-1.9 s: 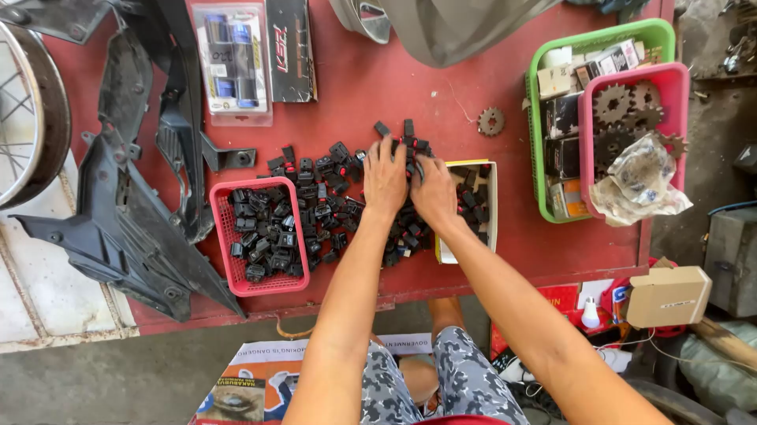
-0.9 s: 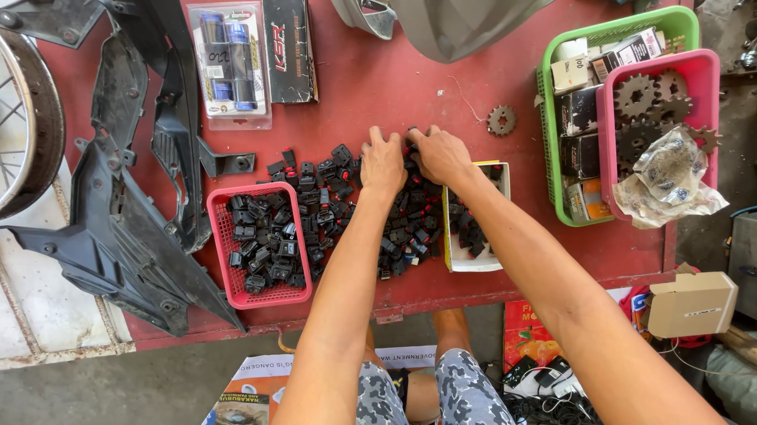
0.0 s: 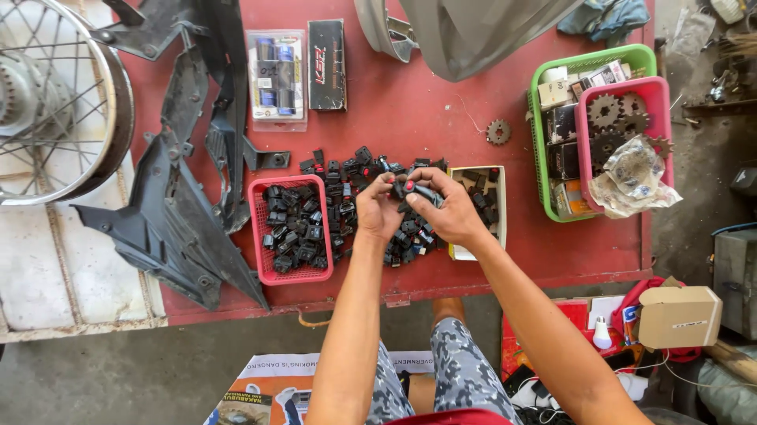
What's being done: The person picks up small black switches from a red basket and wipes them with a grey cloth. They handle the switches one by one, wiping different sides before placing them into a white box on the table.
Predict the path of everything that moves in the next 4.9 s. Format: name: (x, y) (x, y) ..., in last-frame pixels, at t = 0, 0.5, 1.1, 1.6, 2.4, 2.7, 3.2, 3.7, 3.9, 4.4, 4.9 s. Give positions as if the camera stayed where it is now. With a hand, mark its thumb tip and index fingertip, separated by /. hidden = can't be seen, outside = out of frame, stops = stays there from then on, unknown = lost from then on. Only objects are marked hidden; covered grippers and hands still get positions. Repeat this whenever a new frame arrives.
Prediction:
grey cloth: (427, 195) (423, 265) (510, 372) (624, 417) outside outside outside outside outside outside hidden
small black switch with red button: (405, 187) (393, 236) (447, 309) (558, 400) outside outside outside outside outside outside outside
left hand: (388, 186)/(389, 177) (379, 195)/(407, 188) (419, 235)/(428, 228) outside/(524, 381) outside outside outside outside outside outside outside
right hand: (409, 197)/(407, 176) (401, 269)/(393, 237) (463, 367)/(477, 353) outside/(583, 369) outside/(584, 381) outside outside outside outside unknown

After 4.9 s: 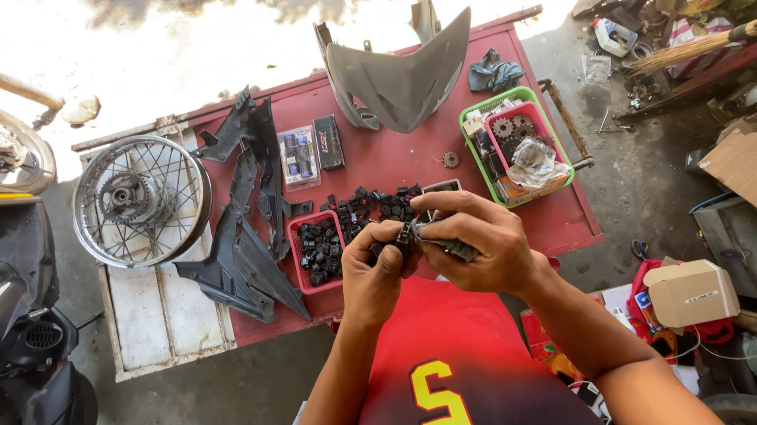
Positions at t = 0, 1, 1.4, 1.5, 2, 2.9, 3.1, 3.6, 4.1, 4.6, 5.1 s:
left hand: (390, 248)/(401, 234) (398, 242)/(402, 230) (407, 243)/(406, 229) (407, 242)/(408, 228) (393, 234)/(400, 217) (383, 237)/(394, 220) (387, 242)/(400, 226) (395, 244)/(399, 225) (412, 251)/(405, 232) (418, 258)/(413, 237) (398, 249)/(397, 231)
right hand: (419, 231)/(419, 231) (419, 229)/(412, 234) (419, 226)/(417, 230) (419, 229)/(415, 232) (421, 234)/(414, 237) (437, 227)/(431, 226) (430, 232)/(430, 230) (437, 232)/(433, 228) (421, 233)/(423, 228) (425, 243)/(415, 224) (427, 225)/(420, 210)

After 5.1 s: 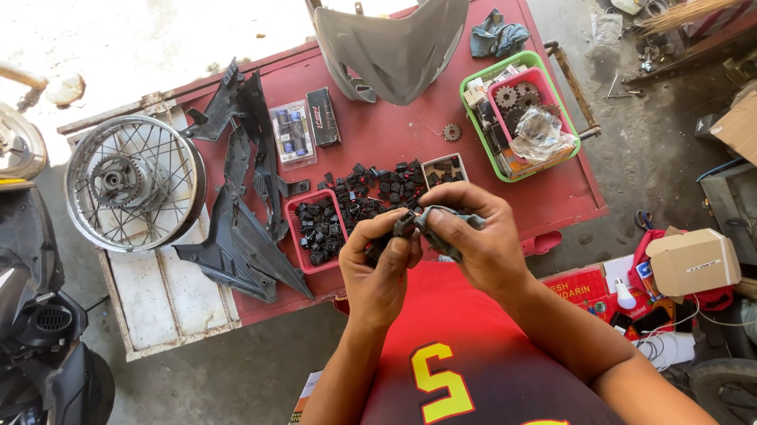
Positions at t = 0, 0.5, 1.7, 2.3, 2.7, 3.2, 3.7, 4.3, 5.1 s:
grey cloth: (447, 231) (455, 244) (458, 239) (443, 244) (442, 238) (441, 245) (468, 224) (477, 223) (468, 231)
small black switch with red button: (405, 224) (409, 223) (407, 228) (406, 227) (400, 223) (406, 225) (413, 225) (423, 238) (418, 222)
left hand: (403, 243)/(402, 223) (408, 240)/(401, 227) (402, 244)/(398, 229) (409, 243)/(401, 230) (398, 237)/(392, 222) (409, 241)/(401, 230) (414, 240)/(403, 228) (423, 249)/(419, 246) (412, 235)/(413, 226)
right hand: (434, 216)/(426, 201) (423, 227)/(416, 221) (425, 233)/(425, 230) (416, 229)/(417, 225) (429, 213)/(421, 209) (421, 229)/(421, 221) (438, 220)/(437, 212) (446, 241)/(446, 226) (439, 236)/(437, 224)

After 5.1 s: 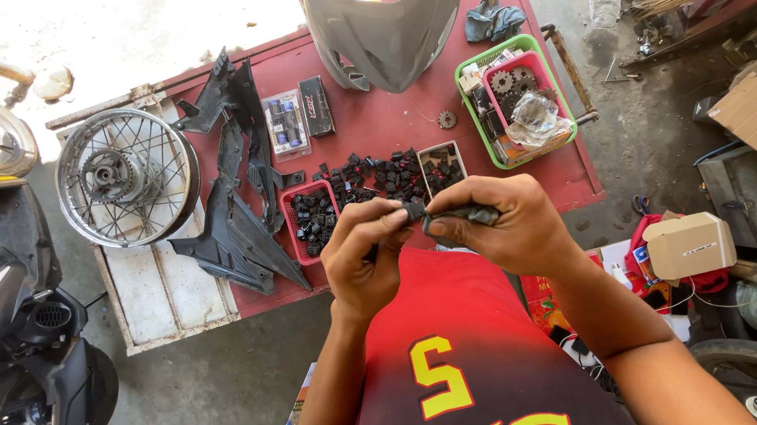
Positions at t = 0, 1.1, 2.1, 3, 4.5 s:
grey cloth: (464, 220) (445, 212) (426, 227) (431, 217) (477, 190)
small black switch with red button: (413, 211) (407, 214) (395, 202) (404, 214) hidden
left hand: (407, 224)/(407, 215) (422, 228)/(404, 197) (389, 217)/(400, 209) (423, 226)/(404, 207) (436, 176)/(443, 174)
right hand: (434, 225)/(432, 213) (425, 205)/(418, 195) (413, 220)/(397, 213) (422, 215)/(405, 195) (477, 183)/(474, 178)

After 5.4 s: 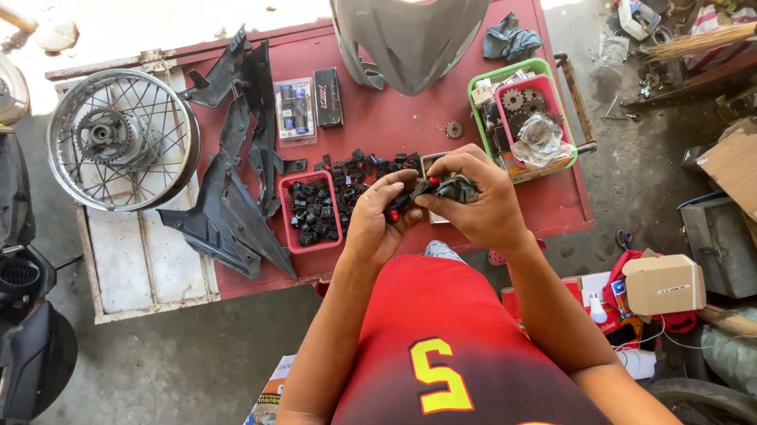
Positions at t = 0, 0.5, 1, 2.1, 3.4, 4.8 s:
grey cloth: (457, 190) (456, 203) (447, 229) (474, 215) (470, 207) (482, 197)
small black switch with red button: (427, 185) (404, 196) (410, 218) (429, 202) (426, 203) (418, 201)
small black switch with red button: (396, 210) (382, 238) hidden (391, 226) (377, 241) (381, 230)
left hand: (396, 185)/(410, 171) (396, 208)/(403, 184) (423, 231)/(428, 201) (441, 213)/(429, 189) (426, 215)/(416, 199) (428, 211)/(418, 188)
right hand: (419, 199)/(428, 172) (447, 209)/(435, 178) (425, 220)/(428, 205) (454, 212)/(447, 180) (452, 188)/(445, 194) (481, 176)/(468, 176)

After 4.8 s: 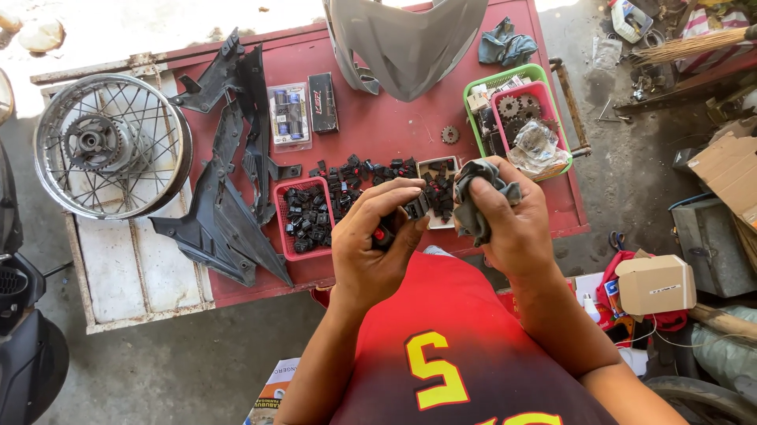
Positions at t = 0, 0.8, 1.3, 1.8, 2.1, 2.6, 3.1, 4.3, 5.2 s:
grey cloth: (480, 198) (481, 211) (467, 217) (451, 219) (459, 212) (475, 202) (470, 208) (462, 176) (459, 219)
small black switch with red button: (418, 205) (434, 213) (422, 206) (427, 196) (417, 198) (425, 203) (433, 208) hidden hidden
small black switch with red button: (381, 235) (390, 242) (381, 236) (387, 247) (374, 232) (383, 238) (401, 230) (428, 182) (427, 220)
left hand: (428, 215)/(418, 192) (443, 226)/(429, 202) (434, 222)/(414, 199) (429, 216)/(417, 203) (425, 214)/(408, 193) (436, 213)/(419, 193) (447, 213)/(435, 191) (420, 157)/(426, 171) (421, 217)/(434, 212)
right hand: (480, 178)/(467, 177) (447, 215)/(453, 202) (444, 200)/(446, 195) (445, 203)/(433, 198) (455, 197)/(440, 198) (458, 197)/(455, 178) (458, 202)/(449, 211) (458, 175)/(459, 165) (445, 228)/(451, 210)

